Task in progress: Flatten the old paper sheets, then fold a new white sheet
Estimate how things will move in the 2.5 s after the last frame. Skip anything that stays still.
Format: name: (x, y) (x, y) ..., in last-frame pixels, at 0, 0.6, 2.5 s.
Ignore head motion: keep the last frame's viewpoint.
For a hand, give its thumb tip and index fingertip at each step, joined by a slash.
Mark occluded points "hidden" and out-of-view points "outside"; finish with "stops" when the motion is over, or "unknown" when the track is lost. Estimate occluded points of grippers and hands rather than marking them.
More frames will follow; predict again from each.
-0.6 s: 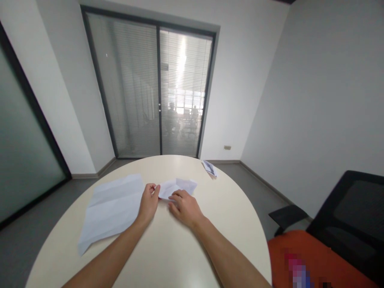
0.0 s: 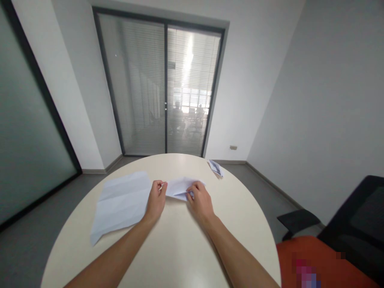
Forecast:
left hand: (166, 183)/(165, 185) (167, 183)/(165, 185) (154, 178)/(152, 180)
right hand: (190, 194)/(187, 192) (186, 197)/(183, 197) (200, 187)/(198, 181)

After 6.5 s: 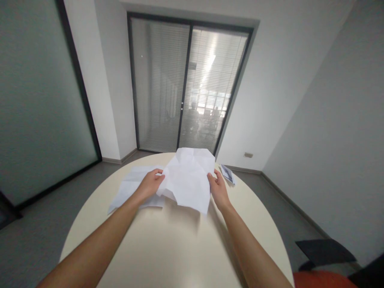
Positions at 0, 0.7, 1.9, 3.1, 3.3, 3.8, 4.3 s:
creased white paper sheet: (188, 179) (133, 185) (135, 189) stops
creased white paper sheet: (227, 174) (227, 174) (227, 173) (182, 181) (177, 183) (181, 183) (185, 188)
right hand: (208, 174)/(208, 171) (158, 199)/(154, 193) (233, 182)/(232, 183) (202, 190)/(200, 190) (195, 198)/(190, 198) (191, 198)/(187, 195) (196, 194)/(192, 193)

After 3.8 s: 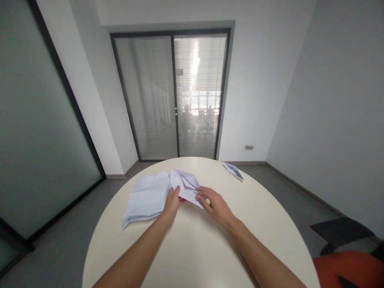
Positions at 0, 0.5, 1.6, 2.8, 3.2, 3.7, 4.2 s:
creased white paper sheet: (187, 187) (192, 192) (194, 188) (183, 180) (168, 187) (147, 197) (147, 197)
creased white paper sheet: (232, 171) (232, 171) (232, 171) (232, 171) (232, 171) (231, 169) (208, 172)
left hand: (182, 186)/(182, 184) (184, 188)/(184, 185) (179, 185)/(179, 182) (159, 178)/(158, 175) unknown
right hand: (199, 200)/(194, 198) (203, 196)/(200, 195) (210, 186)/(210, 185) (224, 168)/(224, 167) unknown

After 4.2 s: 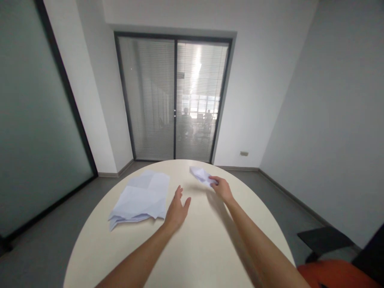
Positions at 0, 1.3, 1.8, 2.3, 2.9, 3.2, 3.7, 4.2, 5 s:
creased white paper sheet: (203, 176) (172, 197) (178, 202) (194, 207) (197, 218) (192, 209) (193, 197) (194, 201) (189, 190)
left hand: (187, 198)/(180, 186) (171, 187)/(169, 185) (183, 204)/(175, 184) (191, 202)/(191, 195) (195, 210)/(199, 198) (185, 198)/(188, 200) (178, 189)/(180, 189) (171, 186)/(173, 189) (166, 186)/(166, 184)
right hand: (210, 186)/(206, 179) (189, 206)/(191, 207) (189, 202)/(184, 198) (205, 190)/(202, 189) (202, 190)/(202, 191) (208, 186)/(208, 192) (221, 182)/(220, 185) (227, 179)/(227, 181) (215, 187)/(214, 183)

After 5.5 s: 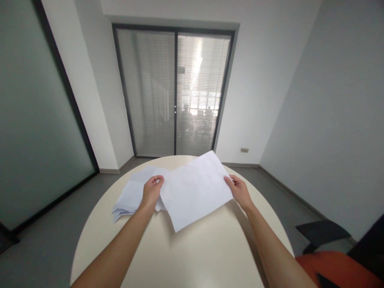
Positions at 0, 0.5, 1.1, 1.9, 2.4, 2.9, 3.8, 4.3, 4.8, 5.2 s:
creased white paper sheet: (195, 191) (202, 222) (204, 219) (147, 191) (159, 196) (173, 206) (170, 208) (167, 207) (150, 197) (134, 187)
left hand: (166, 177)/(164, 178) (178, 192)/(174, 184) (188, 195)/(189, 196) (133, 182)/(131, 181) (156, 193)/(151, 185) (168, 195)/(168, 186) (180, 211)/(179, 196) (189, 223)/(191, 206) (173, 200)/(171, 191) (158, 189)/(156, 183)
right hand: (224, 178)/(222, 179) (223, 184)/(223, 188) (226, 180)/(226, 183) (227, 176)/(222, 172) (202, 193)/(199, 189) (182, 227)/(178, 205) (173, 189)/(173, 184) (180, 182)/(180, 178) (209, 186)/(208, 184) (208, 189)/(207, 187)

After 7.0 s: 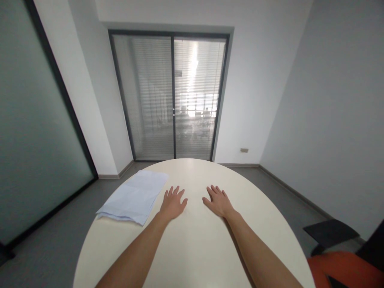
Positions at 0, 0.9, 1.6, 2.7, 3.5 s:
creased white paper sheet: (135, 196) (135, 196) (135, 196) (134, 193) (170, 192)
left hand: (186, 199)/(184, 190) (186, 199)/(183, 191) (183, 196)/(181, 188) (154, 189)/(155, 191) (188, 196)/(189, 198)

